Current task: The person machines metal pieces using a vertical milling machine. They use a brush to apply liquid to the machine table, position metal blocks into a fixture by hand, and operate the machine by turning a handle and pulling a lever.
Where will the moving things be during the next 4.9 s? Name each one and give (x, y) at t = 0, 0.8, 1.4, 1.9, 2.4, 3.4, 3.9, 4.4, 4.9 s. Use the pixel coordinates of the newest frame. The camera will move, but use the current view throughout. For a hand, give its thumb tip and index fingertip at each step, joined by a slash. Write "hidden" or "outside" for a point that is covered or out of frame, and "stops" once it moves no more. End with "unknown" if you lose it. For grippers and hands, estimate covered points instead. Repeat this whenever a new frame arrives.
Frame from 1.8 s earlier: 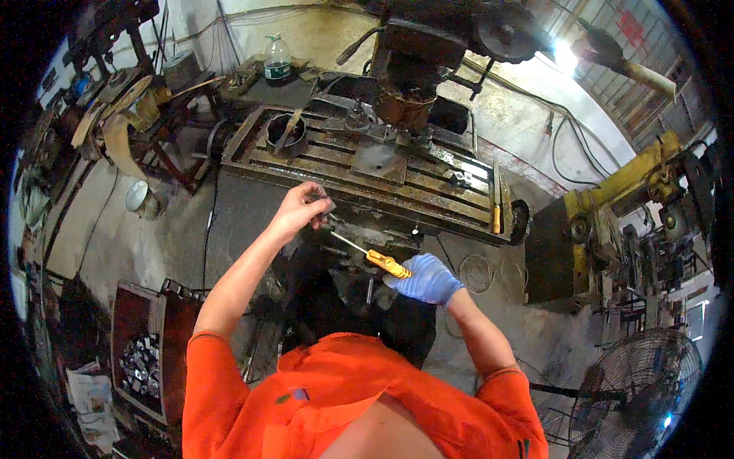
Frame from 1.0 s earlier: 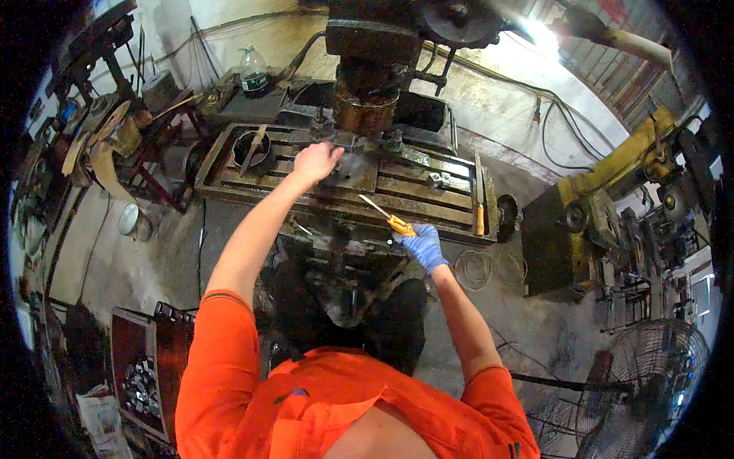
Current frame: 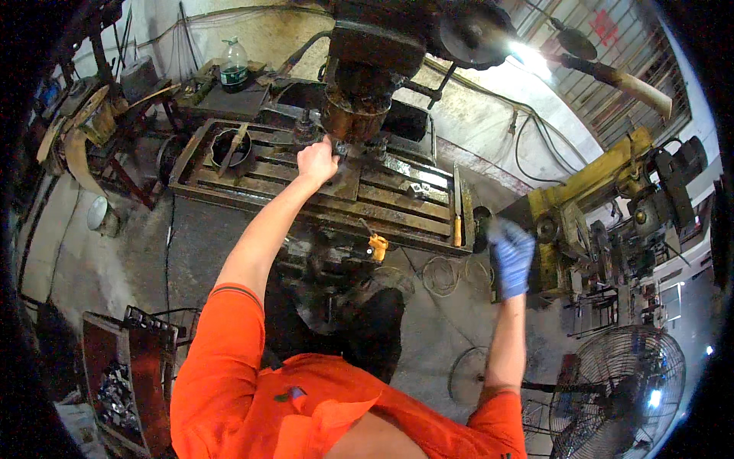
long machine feed lever: (602, 72) (558, 126) (537, 135) (529, 139) (519, 143) (535, 141) (558, 131) (602, 113) (604, 90)
left hand: (338, 158)/(324, 149) (334, 155)/(321, 149) (331, 153)/(323, 148) (276, 182)/(279, 169) (237, 193)/(237, 182) (92, 328)/(91, 330) (137, 363)/(136, 362) (139, 364)/(138, 364) (68, 320)/(71, 309)
right hand: (491, 234)/(492, 225) (630, 200)/(601, 205) (602, 218)/(572, 224) (581, 223)/(558, 228) (566, 225)/(542, 233) (583, 215)/(558, 207) (612, 177)/(592, 164) (650, 165)/(653, 149) (379, 261)/(381, 257)

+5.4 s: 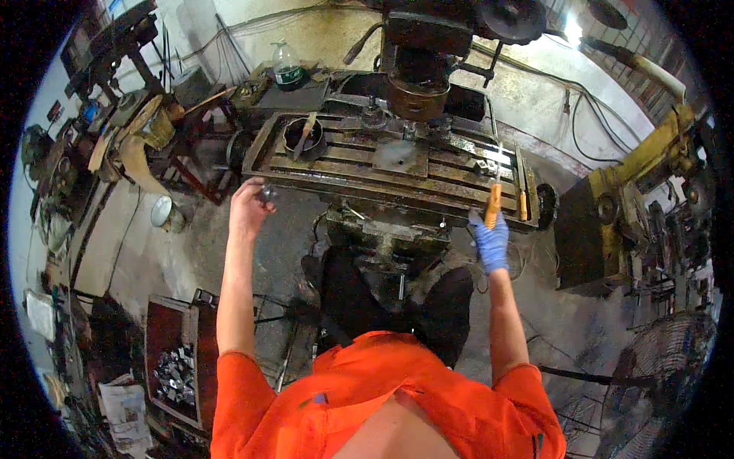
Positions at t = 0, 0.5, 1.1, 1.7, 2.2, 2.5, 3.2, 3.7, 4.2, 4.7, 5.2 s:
yellow-handled screwdriver: (495, 189) (425, 157) (423, 225) (438, 201) (442, 216) stops
long machine feed lever: (619, 54) (619, 54) (619, 54) (619, 54) (619, 54) (619, 54) (587, 87) (575, 95) stops
wooden-handled brush: (305, 134) (305, 134) (305, 134) (305, 134) (305, 134) (305, 134) (305, 134) (305, 134) (305, 134) (300, 134) (376, 128)
small metal block: (267, 193) (289, 204) (355, 183) (390, 146) (404, 136) (403, 132) (400, 132) (400, 132) (395, 133) (405, 134) (405, 134)
left hand: (255, 186)/(261, 179) (285, 204)/(288, 198) (357, 190)/(362, 176) (388, 154)/(392, 138) (399, 146)/(398, 137) (400, 141)/(392, 132) (399, 139)/(392, 129) (399, 140)/(389, 131) (395, 140)/(388, 134) (300, 160)/(292, 139) (372, 134)/(370, 129)
right hand: (472, 213)/(484, 206) (438, 179)/(444, 179) (439, 256)/(460, 252) (436, 217)/(440, 215) (467, 241)/(474, 233) (523, 202)/(526, 197) (662, 160)/(641, 134) (631, 164)/(610, 155) (629, 165)/(608, 154) (635, 167)/(616, 151) (636, 164)/(614, 159)

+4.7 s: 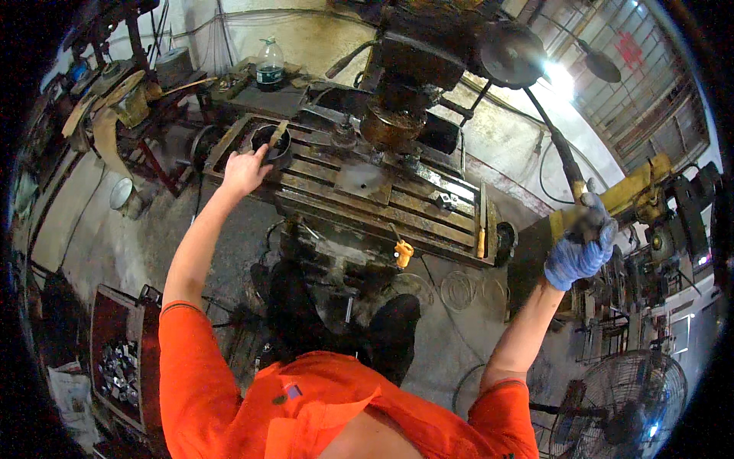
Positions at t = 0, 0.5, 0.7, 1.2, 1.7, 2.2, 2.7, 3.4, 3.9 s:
long machine feed lever: (564, 153) (560, 150) (561, 153) (553, 158) (547, 163) (554, 166) (577, 167) (653, 155) (495, 29)
wooden-handled brush: (273, 140) (350, 149) (360, 154) (366, 166) (362, 168) (364, 169) (365, 165) (358, 153) (280, 129)
left hand: (268, 167)/(264, 144) (345, 154)/(344, 148) (354, 158)/(353, 152) (349, 170)/(351, 167) (341, 173)/(343, 167) (346, 171)/(348, 169) (347, 169)/(348, 167) (342, 156)/(342, 151) (267, 144)/(268, 136)
right hand: (608, 229)/(592, 211) (610, 228)/(588, 220) (610, 228)/(587, 218) (591, 232)/(574, 227) (578, 239)/(556, 232) (584, 236)/(564, 223) (596, 225)/(577, 215) (675, 151)/(664, 134) (510, 259)/(506, 255)

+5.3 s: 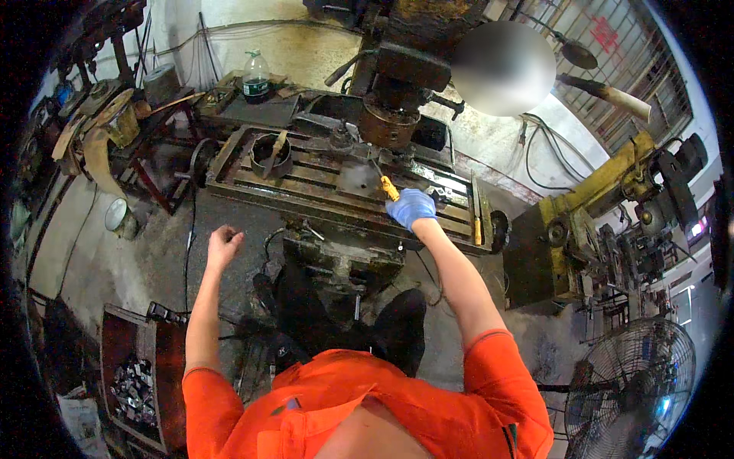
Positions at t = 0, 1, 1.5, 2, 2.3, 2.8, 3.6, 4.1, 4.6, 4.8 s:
yellow-handled screwdriver: (385, 181) (336, 275) (342, 278) (344, 282) (343, 280) (352, 281) (311, 286) (372, 265) (400, 229) (398, 237)
small metal block: hidden hidden hidden hidden hidden (152, 331) (167, 252) (324, 221) (360, 173) (353, 172)
left hand: (238, 235)/(236, 235) (137, 307)/(137, 296) (158, 345)/(158, 344) (155, 339)/(153, 335) (158, 340)/(153, 337) (158, 342)/(148, 338) (160, 255)/(163, 239) (327, 223)/(324, 210) (362, 179)/(355, 168) (351, 179)/(351, 170)
right hand: (391, 203)/(404, 204) (354, 305)/(363, 295) (359, 306)/(366, 297) (362, 311)/(365, 297) (359, 310)/(363, 298) (367, 312)/(370, 299) (333, 312)/(337, 296) (385, 290)/(402, 287) (401, 243)/(404, 237) (398, 248)/(404, 244)

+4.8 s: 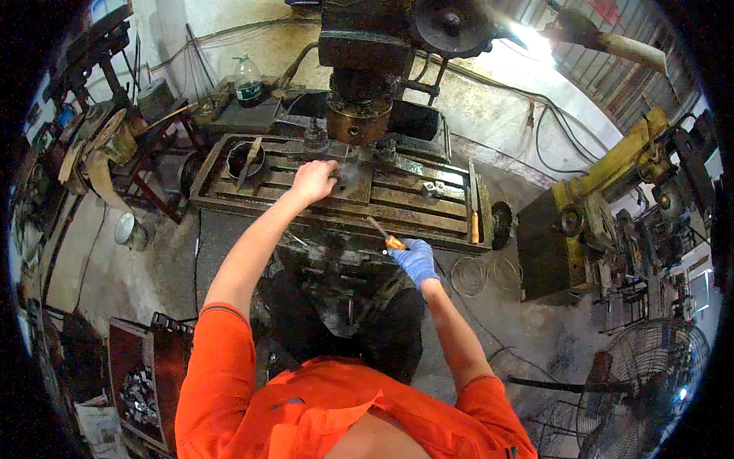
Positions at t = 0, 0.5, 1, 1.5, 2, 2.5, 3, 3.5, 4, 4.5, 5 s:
long machine feed lever: (600, 44) (600, 44) (597, 40) (557, 103) (556, 107) (547, 112) (553, 111) (544, 114) (538, 118) (543, 117) (544, 122)
small metal block: (336, 172) (352, 155) (353, 151) (349, 154) stops
left hand: (334, 180)/(334, 170) (352, 162)/(349, 156) (352, 161)/(347, 149) (352, 162)/(342, 155) (348, 161)/(340, 155) (351, 158)/(345, 152) (351, 159)/(340, 155) (352, 159)/(343, 151) (351, 160)/(338, 160) (350, 160)/(341, 156) (339, 160)/(334, 143)
right hand: (389, 250)/(398, 245) (441, 279)/(444, 273) (685, 93)/(670, 62) (644, 167)/(613, 154) (631, 167)/(602, 153) (621, 175)/(598, 164) (618, 173)/(596, 157) (608, 180)/(584, 159) (606, 182)/(580, 173) (607, 185)/(584, 160) (604, 181)/(585, 164)

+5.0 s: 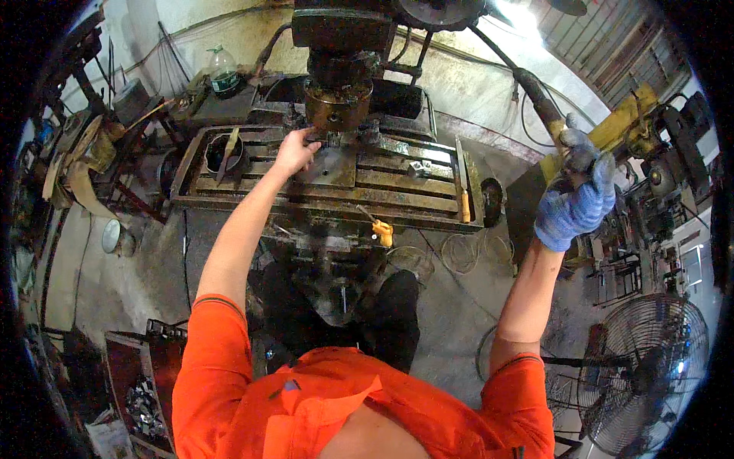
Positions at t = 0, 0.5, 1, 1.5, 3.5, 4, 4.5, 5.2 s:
long machine feed lever: (538, 98) (545, 84) (540, 95) (561, 69) (571, 67) (570, 67) (576, 70) (569, 77)
small metal block: (328, 139) (342, 140) (345, 138) (335, 139) stops
left hand: (320, 145)/(314, 128) (336, 138)/(317, 137) (337, 138)/(319, 135) (272, 160)/(276, 142) unknown
right hand: (604, 160)/(582, 141) (618, 138)/(604, 121) (595, 145)/(592, 139) (620, 126)/(627, 113) (631, 89)/(641, 71) (664, 104)/(661, 66) (621, 94)/(630, 82) (658, 117)/(634, 111)

